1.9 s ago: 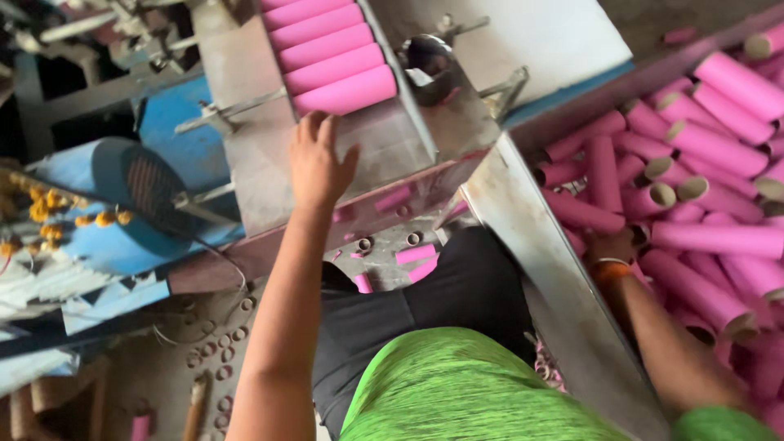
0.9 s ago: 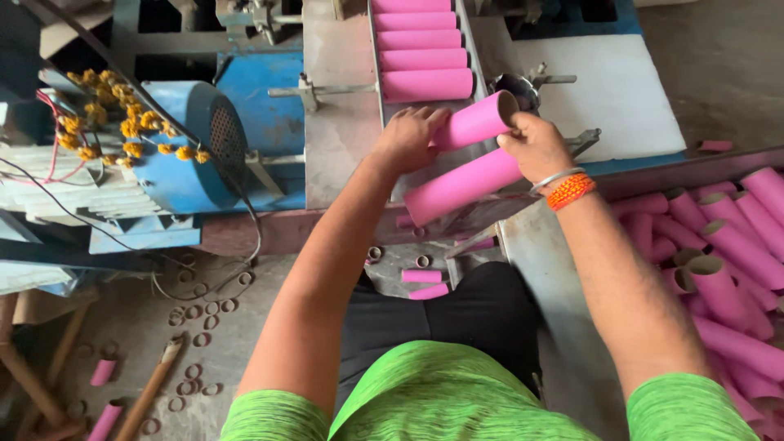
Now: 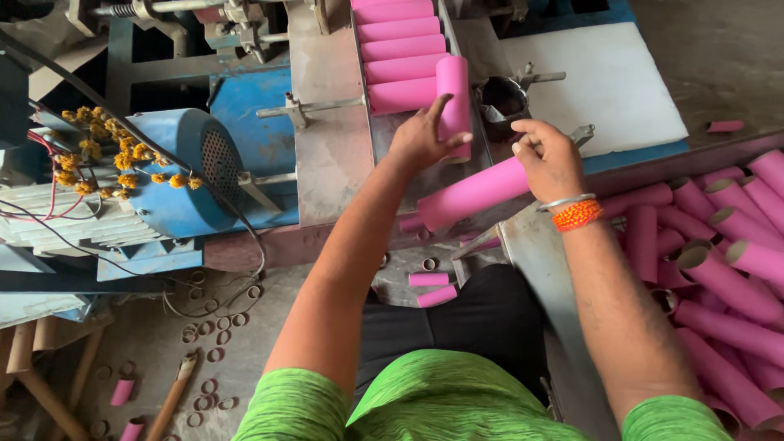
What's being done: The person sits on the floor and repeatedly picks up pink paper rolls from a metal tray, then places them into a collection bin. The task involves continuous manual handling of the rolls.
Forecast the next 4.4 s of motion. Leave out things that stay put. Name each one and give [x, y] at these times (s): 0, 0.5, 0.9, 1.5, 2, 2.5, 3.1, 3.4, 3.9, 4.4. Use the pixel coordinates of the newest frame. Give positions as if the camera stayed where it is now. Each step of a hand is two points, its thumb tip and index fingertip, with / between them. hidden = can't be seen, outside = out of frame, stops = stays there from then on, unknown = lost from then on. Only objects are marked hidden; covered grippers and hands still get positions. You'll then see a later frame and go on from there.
pink paper roll: [453, 105] [431, 115] [414, 78] [414, 78] [414, 78] [414, 78] [414, 78] hidden hidden hidden
pink paper roll: [478, 194] [472, 169] [428, 149] [419, 114] [419, 81] [419, 81] [419, 81] [419, 81] [419, 81] hidden
pink paper roll: hidden hidden hidden hidden hidden [678, 198] [432, 118] [425, 102] [418, 72] [418, 72]
pink paper roll: hidden hidden hidden hidden hidden [679, 245] [446, 150] [436, 139] [435, 111] [427, 84]
left hand: [469, 143]/[442, 91] [410, 117]/[417, 93] [423, 171]/[426, 128] [424, 157]/[426, 113] [423, 155]/[419, 121] [422, 152]/[409, 115] [421, 160]/[422, 135] [413, 153]/[413, 124] [425, 144]/[427, 112] [426, 145]/[427, 113]
right hand: [515, 149]/[514, 129] [523, 137]/[529, 117] [473, 126]/[481, 101] [588, 271]/[580, 261] [562, 233]/[557, 228] [730, 236]/[725, 221] [485, 113]/[488, 100] [647, 196]/[652, 188] [591, 264]/[589, 250] [577, 273]/[577, 269]

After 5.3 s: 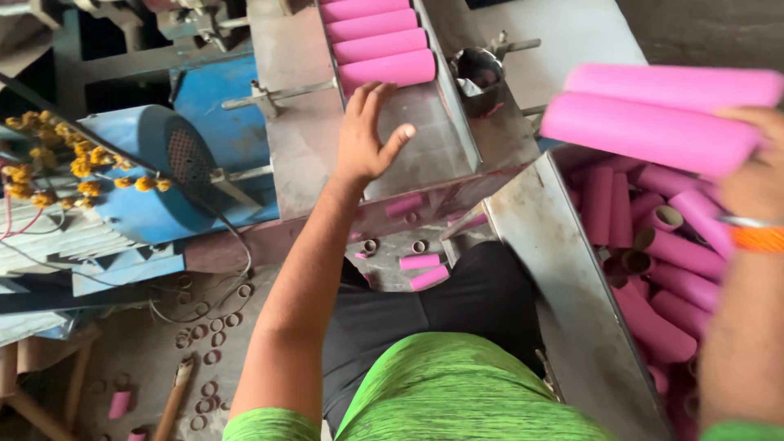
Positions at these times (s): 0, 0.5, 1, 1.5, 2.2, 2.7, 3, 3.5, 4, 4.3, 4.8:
pink paper roll: [671, 88] [399, 103] [381, 56] [381, 56] [381, 56] [381, 56] hidden hidden hidden hidden hidden
pink paper roll: [649, 135] [415, 131] [398, 101] [385, 68] [385, 68] [385, 68] [385, 68] hidden hidden hidden hidden
pink paper roll: hidden hidden hidden hidden [675, 96] [410, 96] [393, 88] [393, 83] [388, 53] stops
pink paper roll: hidden hidden hidden hidden [677, 212] [532, 114] [514, 87] [487, 47] [408, 93] [400, 104] [373, 79]
left hand: [419, 133]/[393, 86] [399, 153]/[397, 123] [401, 140]/[396, 100] [400, 141]/[398, 110] [432, 140]/[409, 91] [392, 126]/[386, 85] [392, 118]/[380, 77] [395, 111]/[381, 73] [400, 116]/[385, 68] [383, 109]/[386, 91] [392, 126]/[385, 94]
right hand: [705, 122]/[706, 99] [504, 114]/[493, 95] [642, 235]/[656, 222] [562, 207]/[570, 182] [725, 137]/[734, 141] [563, 24]/[595, 9] unknown

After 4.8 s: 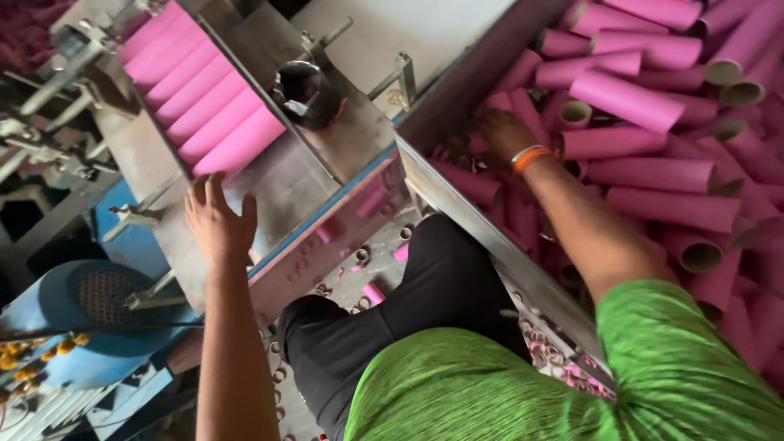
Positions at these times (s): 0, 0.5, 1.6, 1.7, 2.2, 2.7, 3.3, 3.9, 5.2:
pink paper roll: [239, 145] [213, 124] [213, 124] [213, 124] hidden hidden hidden hidden hidden
pink paper roll: hidden [548, 56] [228, 152] [219, 153] [205, 115] [205, 115] [205, 115] [205, 115] hidden
pink paper roll: hidden [595, 83] [276, 154] [269, 160] [239, 142] [236, 150] [213, 120] stops
pink paper roll: hidden hidden hidden hidden [559, 172] [540, 163] [506, 132] [501, 136] [257, 153]
pink paper roll: hidden hidden hidden hidden hidden hidden hidden [452, 115] [227, 133]
left hand: [251, 196]/[223, 175] [252, 195]/[224, 177] [230, 200]/[216, 186] [229, 197]/[217, 185] [237, 188]/[201, 161] [234, 188]/[207, 169] [234, 182]/[209, 167] [230, 186]/[202, 171] [254, 181]/[223, 142]
right hand: [483, 152]/[477, 127] [494, 104]/[494, 97] [251, 112]/[245, 102] [268, 98]/[259, 86] [563, 117]/[576, 103] [548, 88]/[554, 102] [527, 152]/[533, 124] [508, 162]/[517, 126] [531, 152]/[540, 131]

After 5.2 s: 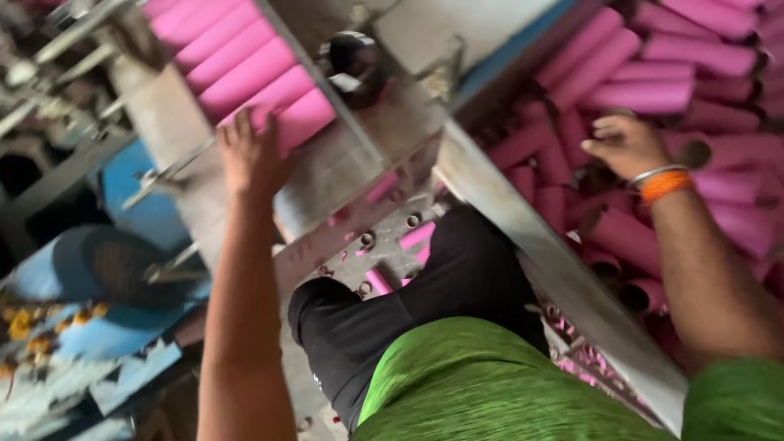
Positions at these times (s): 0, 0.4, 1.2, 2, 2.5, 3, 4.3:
pink paper roll: [294, 125] [276, 115] [249, 90] [249, 90] hidden hidden hidden
pink paper roll: [268, 102] [238, 78] [238, 78] [238, 78] hidden hidden hidden
pink paper roll: hidden hidden [549, 22] [270, 107] [241, 76] stops
pink paper roll: hidden hidden [585, 78] [307, 131] [273, 102] [257, 94] [257, 94]
pink paper roll: hidden hidden hidden hidden [686, 107] [680, 108] [314, 127]
left hand: [296, 154]/[269, 111] [293, 167]/[255, 128] [276, 147]/[239, 123] [274, 154]/[265, 140] [279, 155]/[248, 128] [279, 159]/[254, 135] [311, 164]/[275, 113]
right hand: [581, 143]/[590, 121] [510, 116]/[520, 80] [559, 11]/outside [484, 55]/[490, 47] [608, 136]/[635, 108] [600, 130]/[627, 108] [347, 103]/[328, 98]

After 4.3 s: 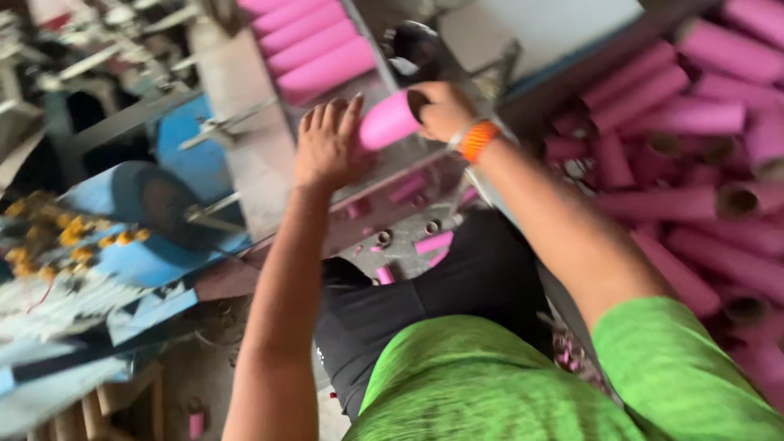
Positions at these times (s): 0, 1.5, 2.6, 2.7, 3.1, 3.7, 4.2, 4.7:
pink paper roll: [382, 124] [319, 67] [319, 67] hidden hidden hidden hidden hidden
pink paper roll: hidden [558, 44] [319, 74] [319, 74] [319, 74] [319, 74] [319, 74] hidden
pink paper roll: hidden [580, 101] [338, 119] [337, 111] [325, 92] stops
pink paper roll: hidden hidden hidden hidden hidden [660, 74] [589, 41] [336, 110]
pink paper roll: hidden hidden hidden hidden hidden [597, 130] [631, 101] [446, 73]
left hand: [372, 158]/[353, 103] [347, 131]/[315, 98] [344, 144]/[317, 110] [343, 140]/[319, 111] [343, 143]/[322, 119] [344, 141]/[324, 115] [347, 137]/[315, 102] [364, 156]/[320, 97]
right hand: [421, 107]/[403, 99] [618, 55]/[630, 21] [673, 176]/[692, 160] [662, 161]/[691, 137] [703, 122]/[728, 101] [634, 108]/[634, 104] [572, 109]/[574, 101] [399, 14]/[405, 16]

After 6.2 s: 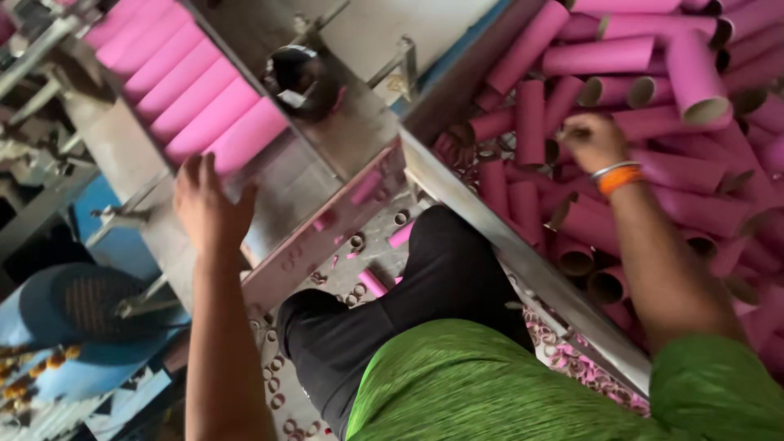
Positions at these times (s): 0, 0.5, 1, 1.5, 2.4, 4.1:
pink paper roll: [244, 137] [226, 121] [226, 121] [226, 121] hidden hidden
pink paper roll: hidden hidden hidden [381, 57] [224, 130] [200, 101]
pink paper roll: hidden hidden hidden [417, 100] [264, 158] [218, 124]
left hand: [252, 185]/[210, 157] [258, 188]/[231, 174] [251, 187]/[223, 174] [215, 211]/[167, 179] [258, 196]/[223, 165] [244, 190]/[215, 173]
right hand: [558, 137]/[563, 122] [489, 121]/[526, 84] [495, 129]/[498, 126] [435, 69]/[430, 67] [524, 119]/[523, 110] [578, 91]/[579, 84]

